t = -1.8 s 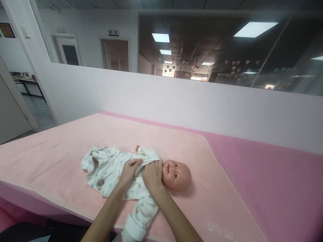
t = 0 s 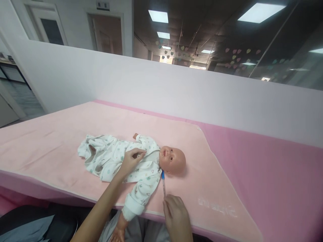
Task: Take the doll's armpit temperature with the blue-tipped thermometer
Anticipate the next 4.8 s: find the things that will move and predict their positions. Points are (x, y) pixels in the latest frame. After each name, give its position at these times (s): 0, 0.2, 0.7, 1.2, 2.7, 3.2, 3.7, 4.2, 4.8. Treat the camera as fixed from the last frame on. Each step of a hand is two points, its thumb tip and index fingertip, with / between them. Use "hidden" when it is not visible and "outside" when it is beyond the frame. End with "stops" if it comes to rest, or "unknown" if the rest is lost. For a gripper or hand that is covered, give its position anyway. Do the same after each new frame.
left hand: (145, 153)/(146, 152) (145, 154)/(148, 152) (146, 155)/(148, 152) (148, 157)/(149, 154) (146, 160)/(148, 156) (145, 157)/(146, 151) (144, 157)/(145, 155) (146, 156)/(147, 157) (142, 153)/(142, 151)
right hand: (169, 200)/(163, 202) (165, 187)/(160, 183) (151, 156)/(149, 158) (151, 158)/(149, 157) (150, 159)/(148, 162) (149, 159)/(147, 161) (149, 159)/(147, 161) (147, 160)/(147, 160) (149, 157)/(149, 159)

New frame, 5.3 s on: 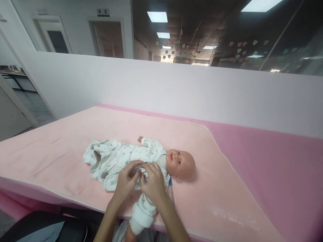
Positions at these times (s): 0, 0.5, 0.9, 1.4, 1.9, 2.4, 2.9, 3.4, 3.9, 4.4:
left hand: (140, 169)/(143, 163) (142, 169)/(145, 164) (139, 169)/(144, 163) (140, 169)/(148, 163) (141, 170)/(145, 163) (141, 168)/(144, 162) (136, 166)/(138, 162) (129, 173)/(132, 166) (129, 171)/(132, 167) (125, 168)/(126, 168)
right hand: (145, 173)/(140, 168) (147, 167)/(144, 169) (147, 168)/(144, 165) (149, 167)/(146, 170) (148, 168)/(149, 163) (146, 171)/(144, 170) (151, 168)/(149, 161) (150, 168)/(146, 160) (149, 163)/(147, 165) (152, 160)/(148, 159)

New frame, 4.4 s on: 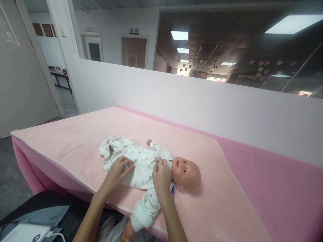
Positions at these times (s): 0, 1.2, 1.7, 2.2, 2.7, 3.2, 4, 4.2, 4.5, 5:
left hand: (134, 165)/(134, 165) (139, 167)/(139, 165) (134, 168)/(139, 164) (132, 169)/(139, 166) (131, 168)/(139, 164) (133, 167)/(139, 162) (135, 164)/(140, 164) (135, 164)/(139, 164) (133, 163)/(138, 164) (132, 157)/(134, 157)
right hand: (159, 163)/(155, 161) (142, 166)/(139, 162) (142, 164)/(139, 162) (142, 164)/(139, 163) (142, 164)/(138, 162) (143, 164)/(139, 163) (143, 164)/(139, 164) (143, 164)/(139, 164) (142, 163)/(139, 164) (140, 164)/(140, 162)

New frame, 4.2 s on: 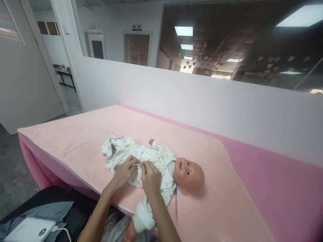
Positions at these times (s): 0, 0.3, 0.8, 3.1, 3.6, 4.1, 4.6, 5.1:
blue-tipped thermometer: (177, 204) (177, 204) (177, 204) hidden (195, 191) (194, 161) (181, 163) (188, 175)
left hand: (136, 164)/(141, 164) (135, 163)/(140, 164) (134, 157)/(136, 156) unknown

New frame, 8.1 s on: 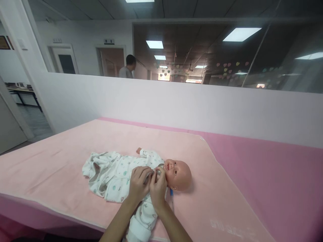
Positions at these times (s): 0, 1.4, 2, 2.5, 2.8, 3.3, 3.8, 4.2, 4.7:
left hand: (149, 174)/(153, 171) (139, 176)/(142, 175) (138, 176)/(140, 178) (139, 178)/(142, 176) (140, 174)/(143, 172) (125, 178)/(129, 174) (122, 178)/(127, 176) stops
right hand: (156, 171)/(155, 168) (148, 177)/(143, 169) (142, 178)/(141, 176) (144, 177)/(142, 176) (145, 176)/(143, 176) (145, 175)/(143, 176) (128, 180)/(124, 173) (126, 179)/(125, 172) (125, 180)/(126, 177)

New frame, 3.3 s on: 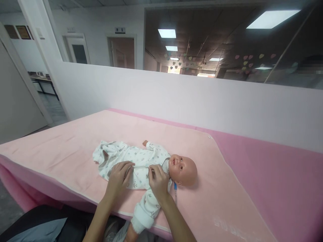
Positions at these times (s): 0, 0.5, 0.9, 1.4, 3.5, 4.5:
blue-tipped thermometer: (176, 196) (176, 196) (176, 196) (176, 196) (177, 181) hidden
left hand: (131, 168)/(135, 164) (129, 167)/(133, 166) (128, 168)/(133, 166) (128, 169)/(133, 168) (155, 152)/(156, 151) (157, 141)/(157, 141)
right hand: (151, 168)/(149, 168) (134, 170)/(131, 163) (133, 169)/(132, 162) (132, 170)/(133, 167) (182, 185)/(180, 189) (163, 167)/(160, 168)

